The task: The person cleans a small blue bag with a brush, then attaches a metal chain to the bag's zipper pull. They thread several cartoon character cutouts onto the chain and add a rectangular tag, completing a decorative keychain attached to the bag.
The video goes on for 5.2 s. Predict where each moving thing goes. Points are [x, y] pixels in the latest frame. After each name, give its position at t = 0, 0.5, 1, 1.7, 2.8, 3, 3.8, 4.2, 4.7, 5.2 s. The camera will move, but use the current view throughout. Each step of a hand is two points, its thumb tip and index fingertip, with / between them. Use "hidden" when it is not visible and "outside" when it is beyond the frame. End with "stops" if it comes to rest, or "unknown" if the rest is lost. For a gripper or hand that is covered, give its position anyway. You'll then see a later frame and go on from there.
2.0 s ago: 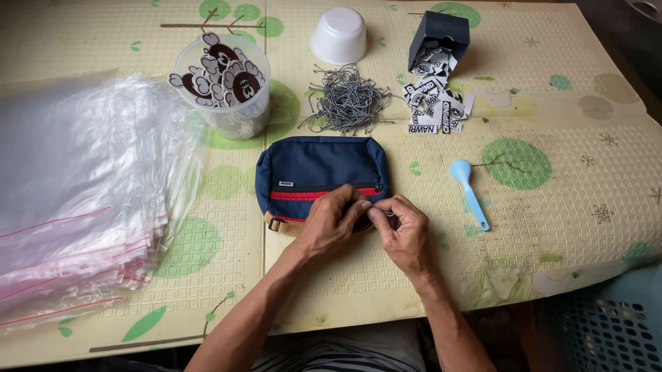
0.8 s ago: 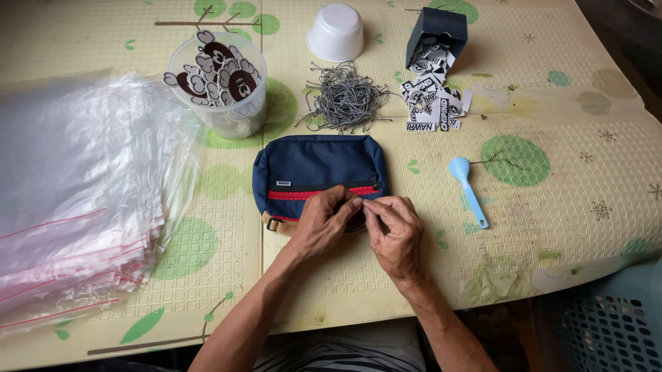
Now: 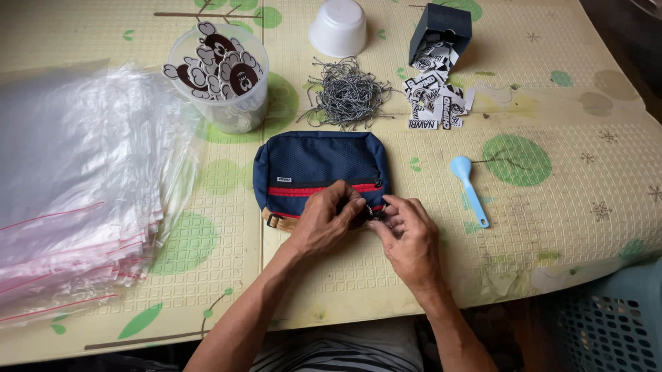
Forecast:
brown and white cartoon character cutout: [218, 45] [218, 45] [218, 45] [218, 45] [218, 45] [218, 45] [206, 29] [338, 193] [344, 195] [349, 198]
thin gray chain cord: [370, 211] [376, 208] [371, 207] hidden hidden hidden hidden hidden [385, 208] [386, 207]
left hand: [360, 203]/[357, 205] [360, 200]/[357, 203] [355, 196]/[354, 203] [351, 190]/[352, 201] [348, 178]/[336, 173] [255, 75]/[242, 77] [172, 13]/[134, 2] [348, 166]/[339, 174] [356, 199]/[357, 197] [356, 203]/[357, 197]
right hand: [373, 222]/[384, 198] [400, 202]/[383, 197] [361, 205]/[362, 201] [364, 203]/[362, 199] [366, 205]/[365, 215] [366, 205]/[364, 213] [365, 205]/[363, 211] [366, 204]/[365, 205] stops

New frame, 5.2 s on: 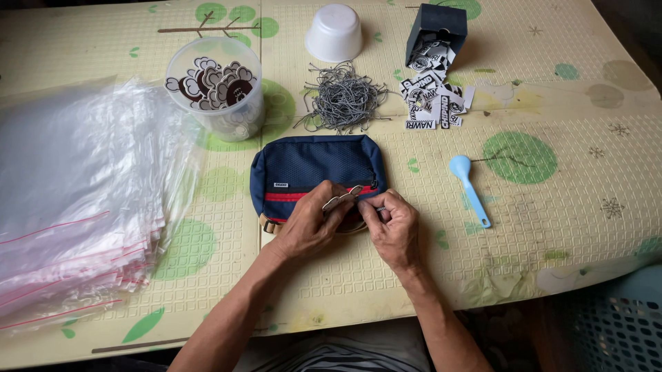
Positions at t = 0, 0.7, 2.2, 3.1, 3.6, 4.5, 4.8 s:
brown and white cartoon character cutout: [341, 200] [347, 215] [347, 208] [349, 201] [355, 199] [361, 202] [363, 202]
left hand: [349, 205]/[349, 199] [355, 225]/[352, 208] [362, 210]/[349, 185] [343, 215]/[363, 195] [354, 219]/[373, 202] [364, 212]/[363, 210] [363, 212]/[362, 211]
right hand: [361, 204]/[363, 206] [365, 204]/[365, 211] [362, 205]/[361, 207] [373, 199]/[371, 203] [375, 199]/[371, 203] [376, 198]/[371, 206] [384, 205]/[375, 201]

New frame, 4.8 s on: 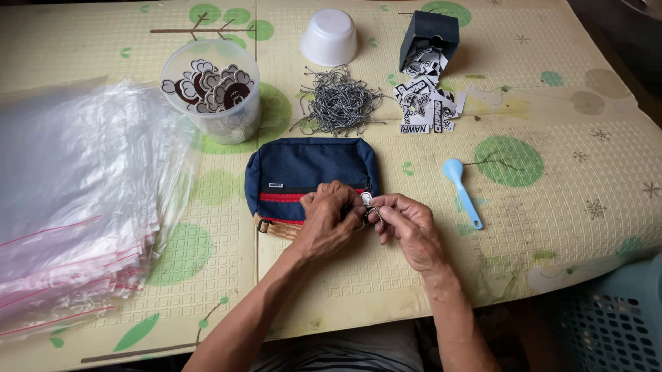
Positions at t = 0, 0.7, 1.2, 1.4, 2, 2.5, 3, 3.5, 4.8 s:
right hand: [382, 207]/[372, 203] [373, 212]/[370, 203] [375, 206]/[373, 209] [377, 206]/[374, 205] [375, 210]/[374, 201] [372, 210]/[383, 203] [378, 205]/[377, 200] [371, 210]/[372, 206] [378, 207]/[386, 195]

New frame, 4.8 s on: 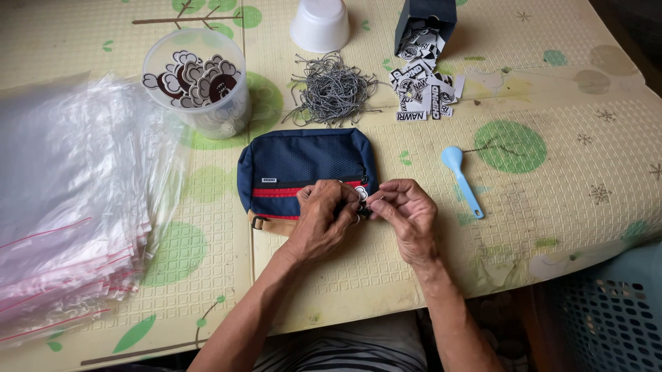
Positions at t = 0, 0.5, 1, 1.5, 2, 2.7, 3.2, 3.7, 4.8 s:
left hand: [356, 207]/[354, 209] [354, 205]/[353, 208] [355, 207]/[356, 201] [358, 202]/[353, 186] [362, 196]/[357, 174] [363, 194]/[357, 174] [358, 191]/[355, 172] [368, 194]/[370, 180] [360, 198]/[355, 170]
right hand: [374, 200]/[382, 187] [372, 200]/[368, 195] [365, 202]/[383, 190] [365, 200]/[384, 194] [363, 201]/[381, 193] [378, 200]/[376, 200] [383, 195]/[377, 198] [365, 204]/[364, 209] [390, 190]/[385, 192]

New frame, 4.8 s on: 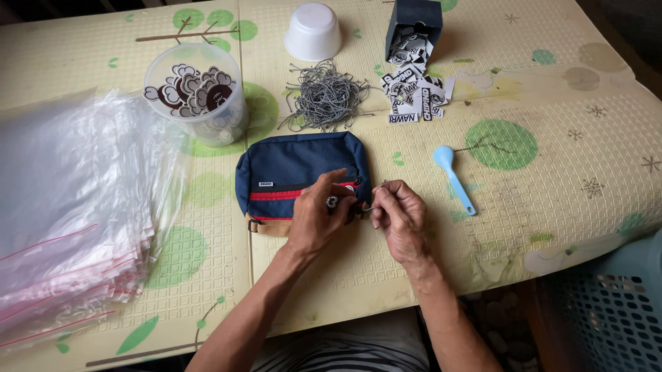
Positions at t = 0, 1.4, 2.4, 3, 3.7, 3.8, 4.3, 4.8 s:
brown and white cartoon character cutout: [339, 203] [341, 204] [354, 207] [342, 200] [345, 205] [346, 205] [348, 205] [348, 201]
left hand: [352, 198]/[346, 171] [329, 208]/[336, 190] [365, 221]/[362, 192] [360, 209]/[361, 203] [361, 212]/[362, 199] [359, 213]/[360, 200] [359, 213]/[360, 201] [355, 206]/[360, 205]
right hand: [381, 189]/[376, 192] [373, 192]/[367, 194] [366, 196]/[363, 202] [379, 195]/[373, 197] [383, 193]/[379, 192] [383, 193]/[378, 192] [384, 187]/[387, 176] [385, 187]/[389, 175]

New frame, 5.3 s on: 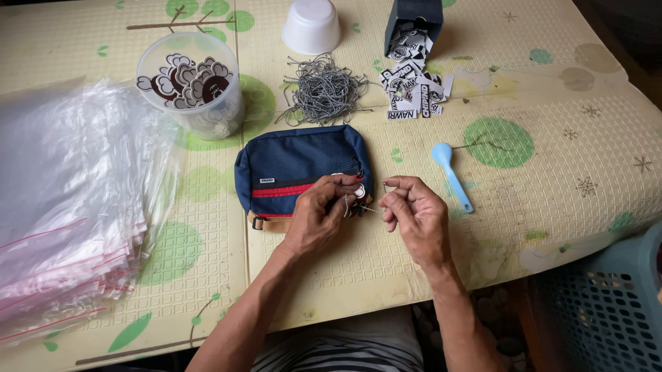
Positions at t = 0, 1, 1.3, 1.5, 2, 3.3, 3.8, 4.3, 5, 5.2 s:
brown and white cartoon character cutout: [349, 195] [351, 195] [352, 194] [352, 194] [355, 191] [342, 185] [351, 201] [348, 200] [339, 185] [352, 192]
thin gray chain cord: [368, 209] [373, 224] [365, 226] [362, 224] [364, 210] [364, 210] [361, 198] [367, 188] [364, 182] [357, 196]
right hand: [388, 193]/[387, 185] [370, 207]/[363, 199] [369, 203]/[365, 204] [365, 206]/[361, 207] [368, 206]/[362, 211] [367, 201]/[365, 201] [365, 197]/[362, 196] [366, 199]/[362, 204] stops

